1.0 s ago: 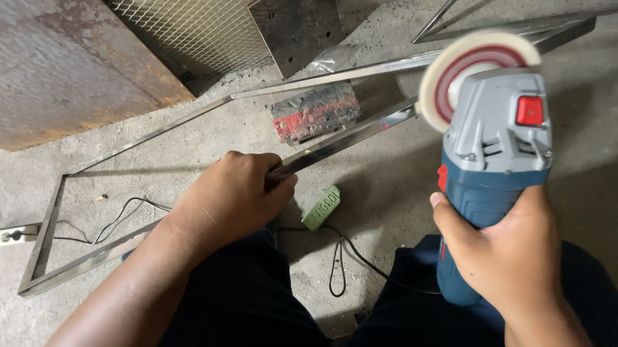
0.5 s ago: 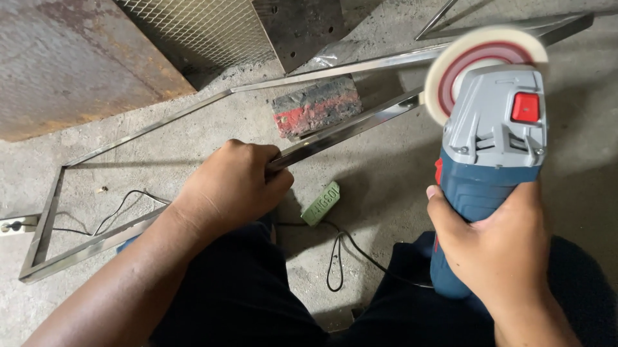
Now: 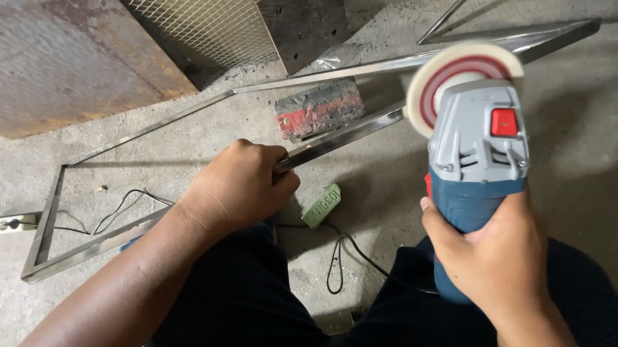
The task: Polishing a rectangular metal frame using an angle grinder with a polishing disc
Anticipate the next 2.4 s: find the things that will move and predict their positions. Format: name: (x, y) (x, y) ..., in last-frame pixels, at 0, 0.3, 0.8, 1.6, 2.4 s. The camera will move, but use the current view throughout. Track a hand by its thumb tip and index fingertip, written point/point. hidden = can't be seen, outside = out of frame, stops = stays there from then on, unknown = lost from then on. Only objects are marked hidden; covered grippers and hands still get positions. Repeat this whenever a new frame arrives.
blue and silver angle grinder with polishing disc: (475, 169) (475, 166) (447, 166) (454, 170) (441, 177)
rectangular metal tube frame: (326, 144) (327, 141) (326, 146) (323, 145) (310, 147)
right hand: (432, 201)/(485, 170) (430, 201)/(483, 169) (409, 204)/(455, 167) (405, 211)/(454, 167) (396, 215)/(444, 185)

